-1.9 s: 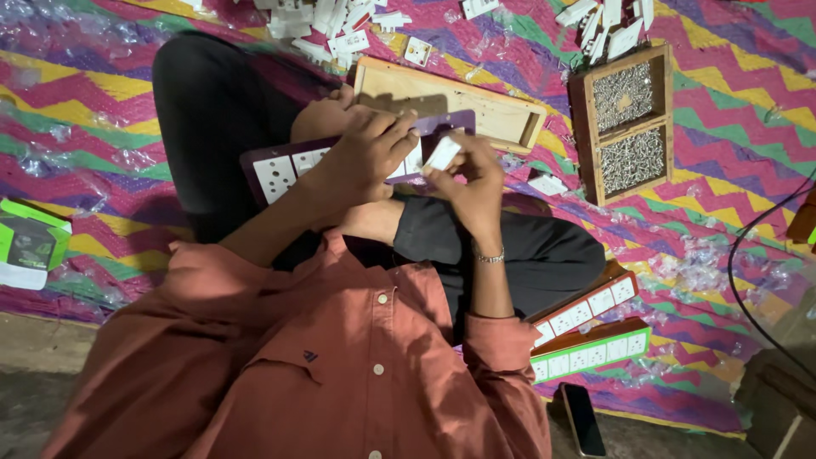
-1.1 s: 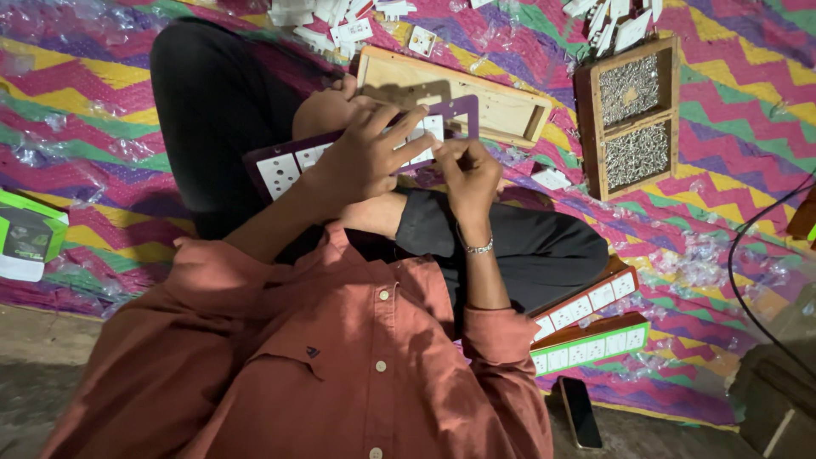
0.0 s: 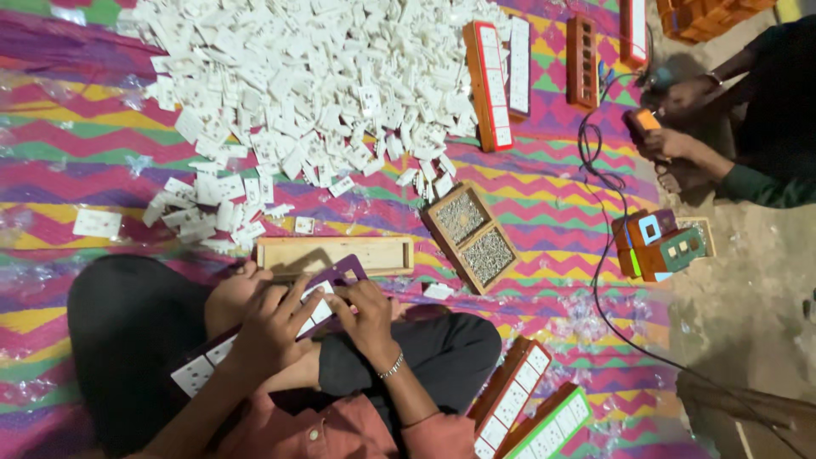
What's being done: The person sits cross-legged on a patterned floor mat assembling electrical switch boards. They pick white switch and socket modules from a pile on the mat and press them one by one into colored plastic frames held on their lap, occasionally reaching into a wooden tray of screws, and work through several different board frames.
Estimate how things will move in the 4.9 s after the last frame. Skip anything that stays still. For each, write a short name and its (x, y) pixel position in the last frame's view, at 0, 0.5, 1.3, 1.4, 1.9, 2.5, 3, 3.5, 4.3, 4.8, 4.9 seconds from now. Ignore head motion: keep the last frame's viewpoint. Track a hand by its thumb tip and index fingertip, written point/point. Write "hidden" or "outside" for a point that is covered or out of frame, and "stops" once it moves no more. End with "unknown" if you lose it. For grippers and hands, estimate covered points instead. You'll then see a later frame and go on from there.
purple switch board frame: (272, 330) (280, 313) (308, 315) (309, 315) (306, 329) (315, 352) (329, 356) (334, 362) (339, 374) (331, 386) (334, 390)
white switch module: (324, 298) (333, 276) (353, 275) (355, 281) (348, 290) (354, 314) (364, 322) (371, 325) (381, 338) (380, 354) (378, 356)
left hand: (311, 345)/(319, 292) (321, 319)/(331, 259) (342, 318)/(348, 260) (346, 320)/(350, 255) (350, 295)/(352, 276) (349, 306)/(348, 306) (356, 312)/(356, 314) (363, 318)/(362, 315) (371, 332)/(367, 327) (365, 345)/(362, 329) (365, 337)/(362, 324)
right hand: (328, 302)/(333, 293) (329, 281)/(339, 267) (377, 261)/(388, 242) (374, 259)/(367, 261) (460, 238)/(461, 242) (505, 245)/(507, 245) (525, 253)/(527, 246) (503, 248)/(501, 250) (387, 277)/(383, 267) (311, 294)/(309, 286) (311, 301)/(313, 292)

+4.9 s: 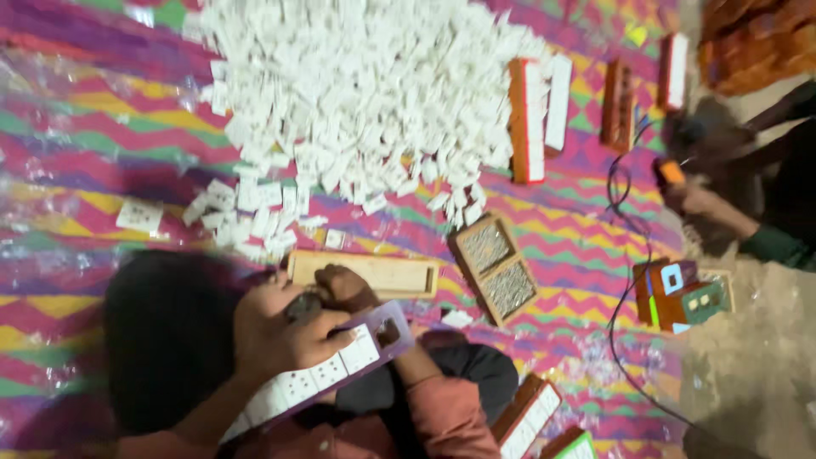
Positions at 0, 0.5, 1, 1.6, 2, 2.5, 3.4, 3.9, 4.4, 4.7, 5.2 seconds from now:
small metal screw: hidden hidden (393, 312) (380, 324) (370, 332) (358, 337) hidden hidden hidden hidden hidden
left hand: (352, 326)/(351, 311) (324, 331)/(339, 327) (350, 321)/(343, 323) (353, 340)/(351, 328) (355, 346)/(353, 333) (355, 345)/(348, 336) (364, 338)/(350, 341) (359, 342)/(341, 340) (357, 336)/(356, 328) stops
right hand: (303, 287)/(307, 278) (350, 281)/(350, 274) (397, 316)/(397, 312) (387, 316)/(388, 309) (375, 338)/(375, 326) (361, 342)/(366, 331) (381, 314)/(376, 306) (392, 310)/(380, 303) (390, 302)/(377, 296) stops

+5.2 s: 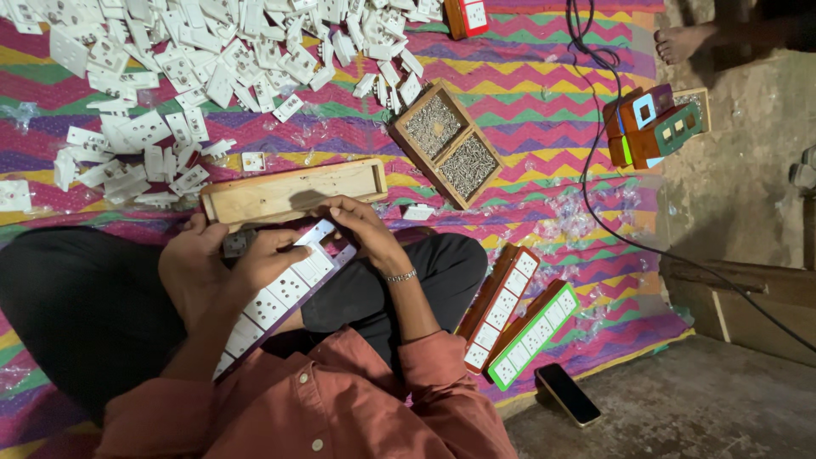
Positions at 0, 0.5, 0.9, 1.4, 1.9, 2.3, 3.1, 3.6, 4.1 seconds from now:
purple switch board frame: (278, 300) (278, 295) (272, 301) (259, 292) (263, 287) (271, 287) (252, 282) (258, 279) (281, 272)
white switch module: (318, 263) (318, 261) (321, 259) (286, 238) (263, 226) (275, 229) (255, 223) (265, 224) (291, 222)
left hand: (310, 252)/(312, 252) (307, 253)/(312, 252) (308, 249)/(306, 242) (255, 247)/(259, 237) (254, 231)/(258, 240) (254, 225)/(264, 237) (171, 220)/(218, 210) (211, 223)/(275, 206) (278, 243)/(306, 227)
right hand: (334, 211)/(319, 208) (334, 211)/(319, 208) (343, 210)/(326, 204) (404, 178)/(373, 174) (413, 111)/(421, 105) (408, 130)/(415, 122) (415, 127)/(419, 124) (403, 133)/(403, 131) (315, 223)/(321, 218)

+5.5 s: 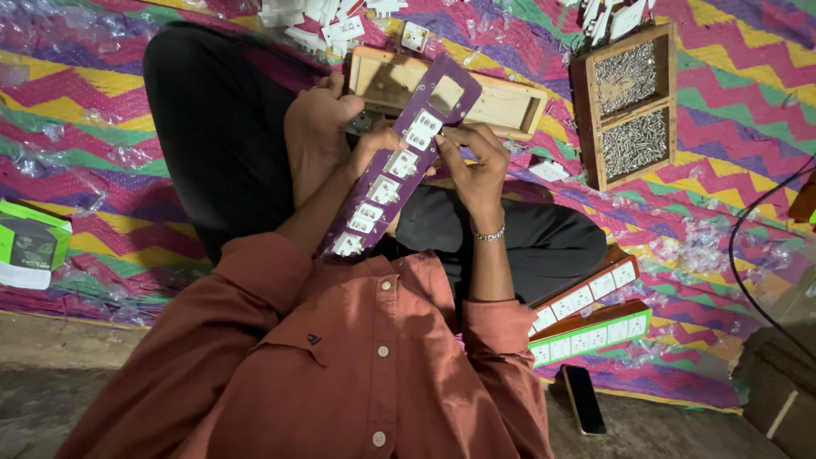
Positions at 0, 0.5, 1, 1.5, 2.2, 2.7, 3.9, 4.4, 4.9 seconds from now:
right hand: (442, 139)/(446, 131) (442, 141)/(446, 133) (443, 143)/(447, 138) (447, 144)/(449, 135) (448, 147)/(455, 139) (445, 142)/(450, 134) (454, 156)/(457, 139) (447, 157)/(449, 130) (466, 155)/(445, 163)

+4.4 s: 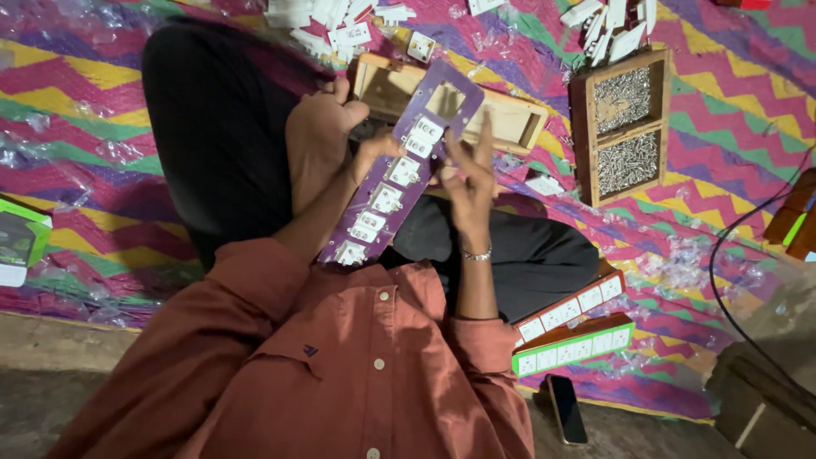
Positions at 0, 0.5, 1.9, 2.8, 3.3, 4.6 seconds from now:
purple switch board frame: (400, 170) (399, 168) (394, 166) (427, 171) (423, 174) (398, 173)
white switch module: (428, 129) (425, 128) (413, 112) (455, 138) (455, 138) (443, 120)
left hand: (401, 147)/(432, 141) (396, 147)/(435, 142) (411, 153)/(408, 87) (449, 187)/(460, 134) (446, 185)/(454, 139) (417, 135)/(438, 111)
right hand: (447, 167)/(449, 140) (469, 168)/(446, 174) (624, 113)/(627, 107) (632, 141)/(638, 134) (477, 158)/(481, 150) (605, 70)/(613, 67)

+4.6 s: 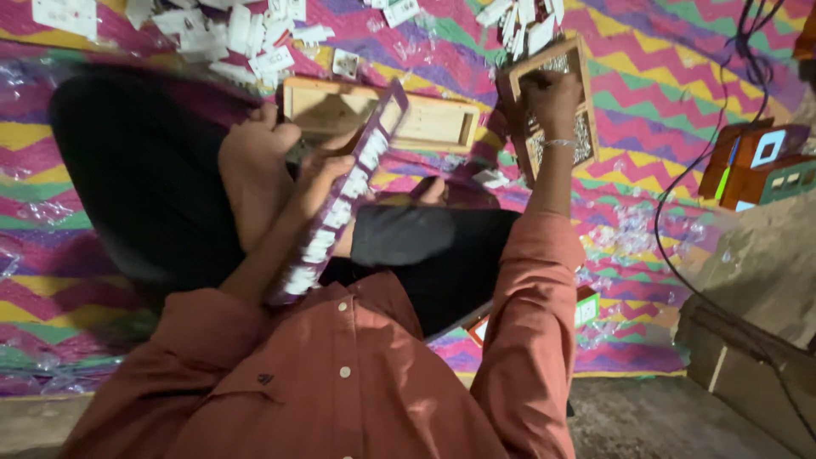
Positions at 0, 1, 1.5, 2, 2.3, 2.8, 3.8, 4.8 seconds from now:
purple switch board frame: (340, 198) (352, 196) (354, 197) stops
white switch module: (376, 140) (384, 154) (386, 155) (380, 159) stops
left hand: (352, 159)/(370, 132) (365, 167)/(382, 136) (367, 165)/(383, 140) (371, 167)/(381, 137) (375, 172)/(380, 142) (376, 175)/(382, 145) (379, 178)/(382, 148) (372, 177)/(376, 147)
right hand: (525, 69)/(532, 66) (392, 142)/(392, 139) (392, 140)/(395, 141) (386, 149)/(389, 144) (388, 153)/(389, 148) (390, 155)/(394, 149) (389, 141)/(396, 149) (387, 154)/(391, 152)

